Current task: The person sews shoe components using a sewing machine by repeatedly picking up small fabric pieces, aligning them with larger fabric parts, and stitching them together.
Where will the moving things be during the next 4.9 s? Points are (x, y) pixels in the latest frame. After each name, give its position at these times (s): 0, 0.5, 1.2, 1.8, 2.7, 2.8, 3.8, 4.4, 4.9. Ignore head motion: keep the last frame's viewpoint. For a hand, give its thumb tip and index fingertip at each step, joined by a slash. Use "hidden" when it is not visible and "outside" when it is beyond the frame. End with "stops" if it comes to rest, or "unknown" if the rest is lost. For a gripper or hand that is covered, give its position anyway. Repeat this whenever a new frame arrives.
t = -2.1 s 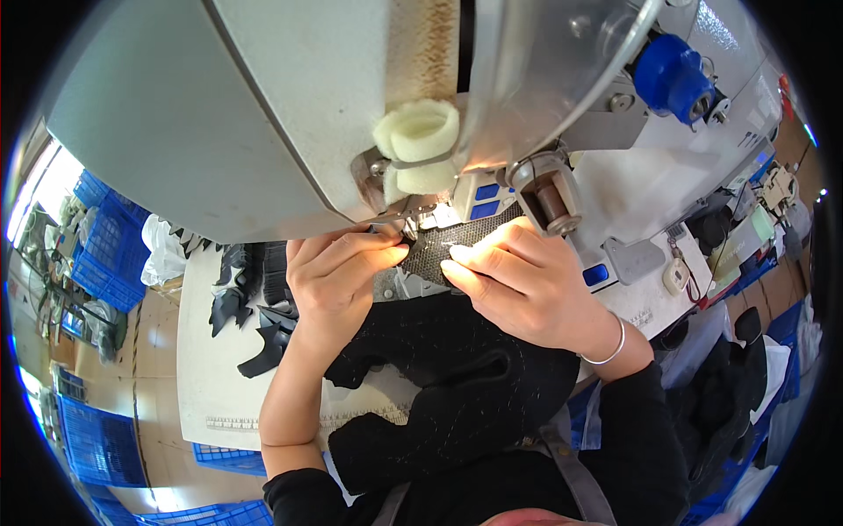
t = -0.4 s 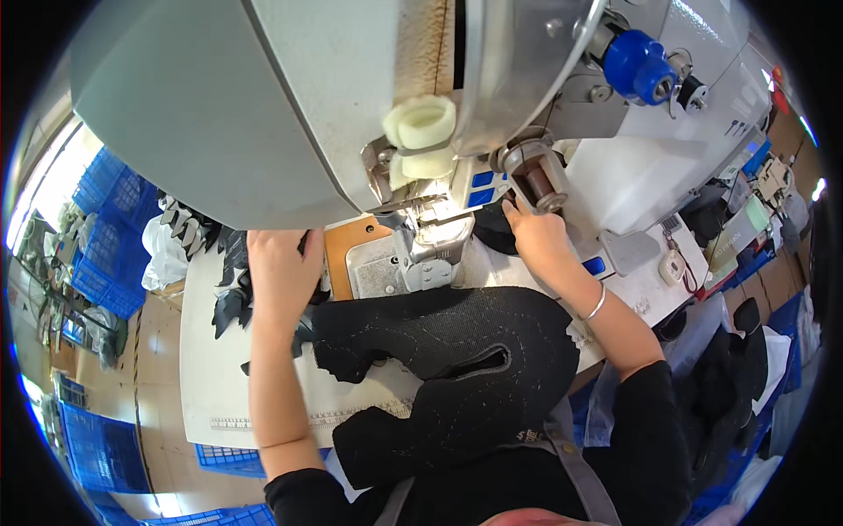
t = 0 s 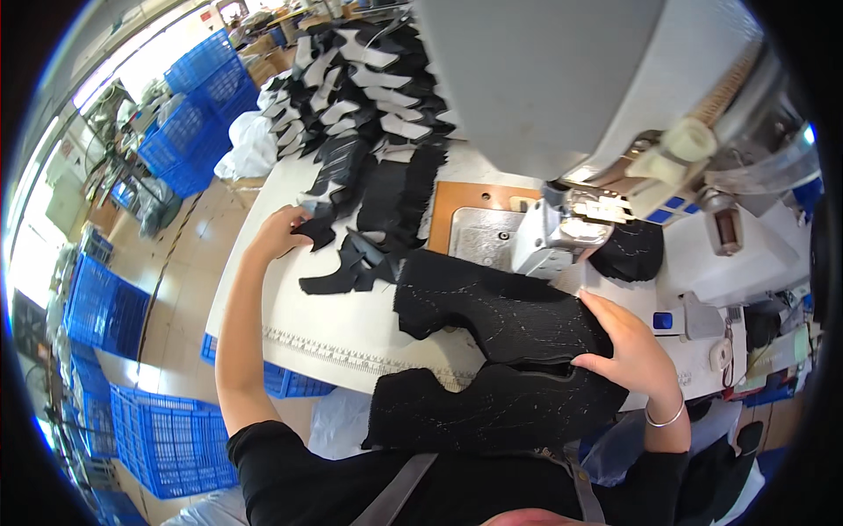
black mesh shoe upper: (514, 348) (529, 338) (584, 332) (579, 312) (570, 299) (570, 302) (517, 309) (563, 311) (551, 298)
small black notched overlay piece: (316, 231) (336, 256) (559, 269) (539, 244) hidden hidden (553, 238) (565, 240) (558, 237)
left hand: (310, 246)/(309, 219) (317, 237)/(316, 224) (528, 266)/(541, 247) (533, 199)/(527, 181) (503, 254)/(536, 240) (504, 250)/(534, 236) (502, 286)/(509, 207) (494, 318)/(504, 226) (483, 295)/(488, 222)
right hand: (581, 360)/(591, 292) (607, 312)/(615, 300) (595, 280)/(596, 270) (591, 231)/(611, 271) (588, 255)/(588, 274) (583, 262)/(585, 284) (611, 260)/(604, 245) (602, 253)/(602, 236) (600, 242)/(594, 223)

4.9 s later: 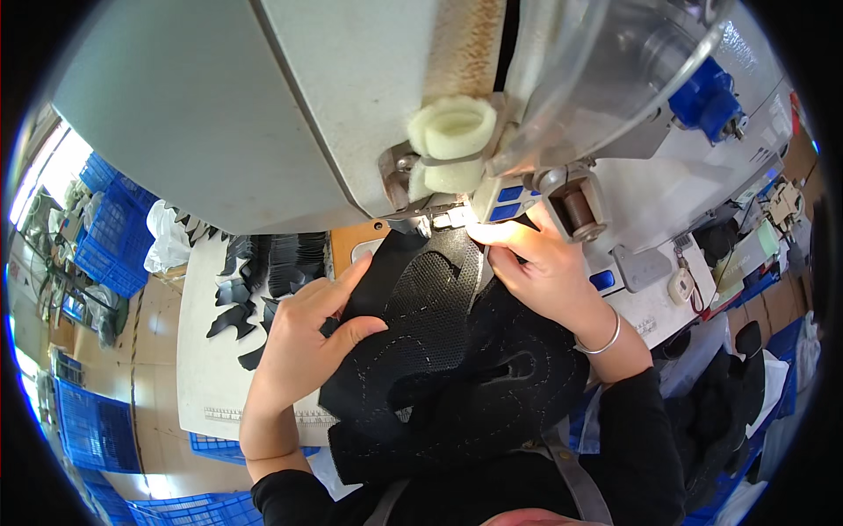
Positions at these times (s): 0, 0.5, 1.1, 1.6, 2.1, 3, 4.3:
black mesh shoe upper: (428, 329) (446, 283) (470, 237) (477, 247) (450, 269) (453, 289) (410, 283)
left hand: (385, 332)/(366, 261) (434, 312)/(434, 263) (396, 294)/(416, 249) (399, 262)/(406, 235) (405, 268)/(431, 244) (389, 290)/(398, 249) (274, 324)/(265, 319)
right hand: (492, 239)/(474, 225) (481, 258)/(471, 241) (450, 284)/(453, 272) (424, 293)/(422, 262) (522, 284)/(493, 269) (486, 273)/(463, 254) (497, 365)/(475, 361)

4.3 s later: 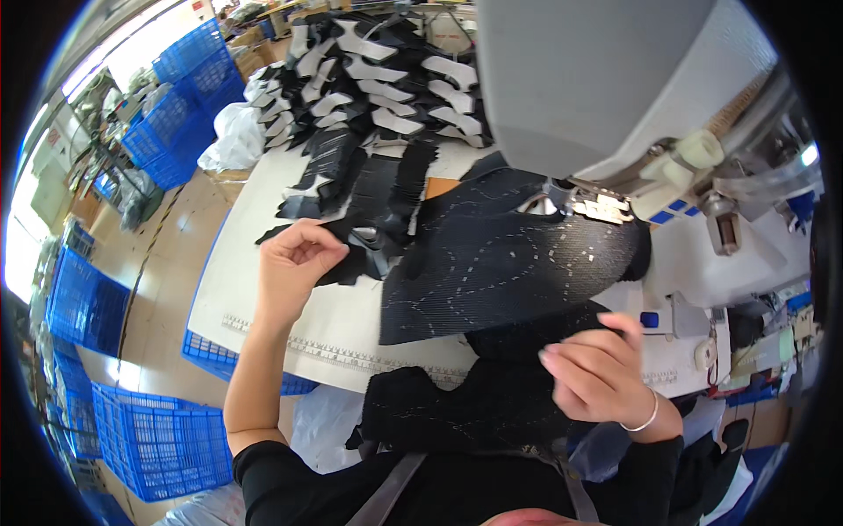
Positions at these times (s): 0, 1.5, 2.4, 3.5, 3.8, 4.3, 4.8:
black mesh shoe upper: (507, 256) (555, 255) (559, 260) (515, 261) (509, 275) (518, 272) (508, 247)
long black overlay strip: (336, 256) (525, 289) (523, 285) (485, 287) (520, 296) (525, 286) (517, 258)
left hand: (340, 255)/(334, 247) (519, 296)/(541, 257) (517, 289)/(524, 235) (533, 231)/(526, 232) (542, 229)/(541, 238) (543, 231)/(533, 220) (518, 220)/(492, 189)
right hand: (557, 358)/(547, 347) (536, 316)/(528, 332) (539, 307)/(528, 330) (534, 302)/(517, 331) (564, 283)/(563, 319) (575, 257)/(575, 288) (567, 252)/(559, 283)

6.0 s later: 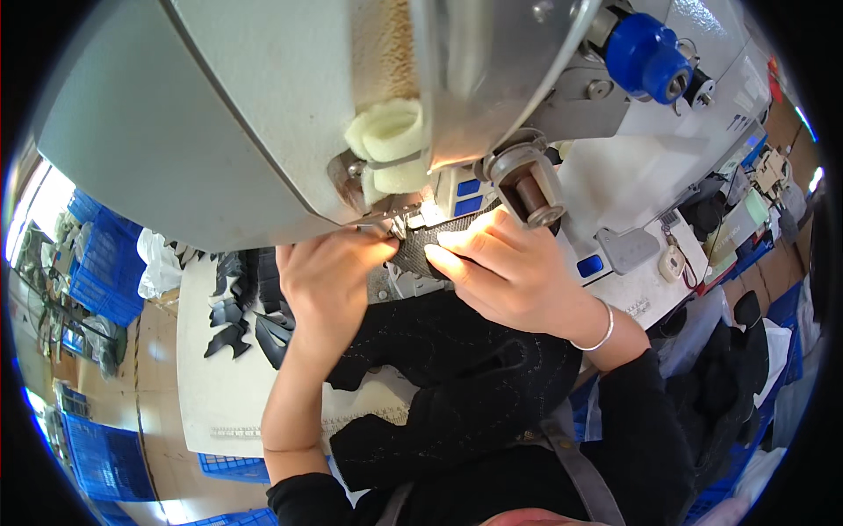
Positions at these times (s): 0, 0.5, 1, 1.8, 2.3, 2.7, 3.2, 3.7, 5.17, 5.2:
black mesh shoe upper: (421, 250) (352, 269) hidden hidden hidden hidden hidden hidden hidden hidden
black mesh shoe upper: (461, 368) (461, 368) (461, 368) (461, 368) (436, 385) (397, 385) (442, 375) (423, 342) (407, 323) (419, 318)
small black notched overlay piece: (228, 342) (228, 342) (228, 342) (232, 346) (231, 375) (271, 363) (417, 327) (396, 285) hidden hidden
left hand: (365, 256)/(381, 249) (403, 308)/(411, 268) (351, 248)/(366, 232) (229, 338)/(218, 327) (232, 377)/(219, 364) (252, 352)/(246, 342) (409, 316)/(410, 291) (384, 248)/(378, 232) (352, 289)/(377, 252) (363, 297)/(382, 255)
right hand: (454, 273)/(448, 260) (471, 270)/(450, 251) (469, 189)/(462, 167) (527, 316)/(505, 263) (532, 327)/(518, 275) (494, 309)/(491, 298) (474, 310)/(472, 297) (455, 250)/(444, 235) (476, 271)/(470, 237) (483, 280)/(475, 243)

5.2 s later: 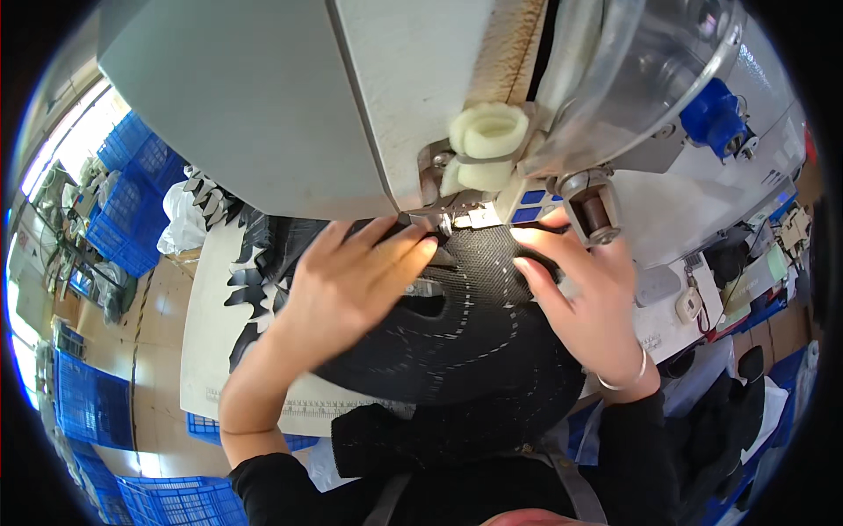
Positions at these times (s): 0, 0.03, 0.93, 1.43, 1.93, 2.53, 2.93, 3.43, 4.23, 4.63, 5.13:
black mesh shoe upper: (448, 316) (456, 314) (441, 341) (451, 347) (442, 332) (464, 274) (475, 241) (493, 252) (473, 259) (484, 260) (475, 255)
left hand: (391, 274)/(424, 242) (401, 284)/(429, 246) (405, 337)/(403, 257) (416, 341)/(399, 260) (398, 318)/(384, 249) (442, 310)/(449, 263) (414, 292)/(439, 256) (408, 264)/(425, 247) (426, 265)/(447, 243) (433, 267)/(461, 233) (424, 261)/(440, 239)
right hand: (516, 278)/(518, 243) (522, 287)/(524, 250) (524, 259)/(499, 245) (522, 257)/(506, 242) (518, 241)/(500, 229) (495, 271)/(492, 250) (476, 282)/(478, 268) (450, 294)/(453, 266) (499, 304)/(486, 294) (481, 298)/(488, 300) (470, 298)/(472, 293)

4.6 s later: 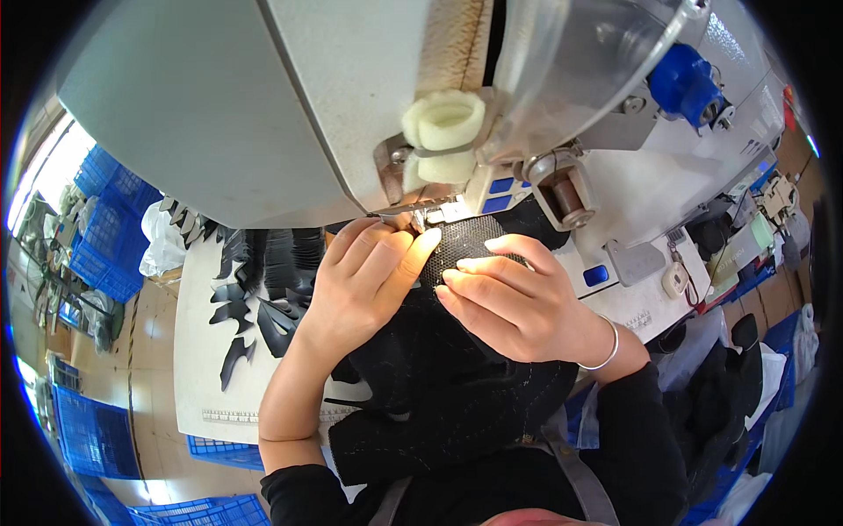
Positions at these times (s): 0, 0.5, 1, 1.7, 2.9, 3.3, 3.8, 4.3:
black mesh shoe upper: (454, 256) (445, 253) (425, 294) (383, 287) (444, 279) (441, 272) (417, 297) (403, 297)
long black overlay strip: hidden hidden hidden (278, 322) (406, 292) (409, 285) (406, 330) (386, 331)
left hand: (404, 268)/(428, 232) (394, 263)/(407, 240) (372, 300)/(382, 273) (286, 339)/(269, 322) (410, 323)/(424, 298) (417, 322)/(421, 289) (423, 279)/(390, 265) (421, 257)/(414, 275)
right hand: (455, 295)/(462, 296) (444, 296)/(444, 290) (478, 277)/(467, 262) (486, 273)/(457, 247) (433, 348)/(424, 338) (432, 331)/(439, 352) (445, 326)/(452, 351) (432, 328)/(429, 355)

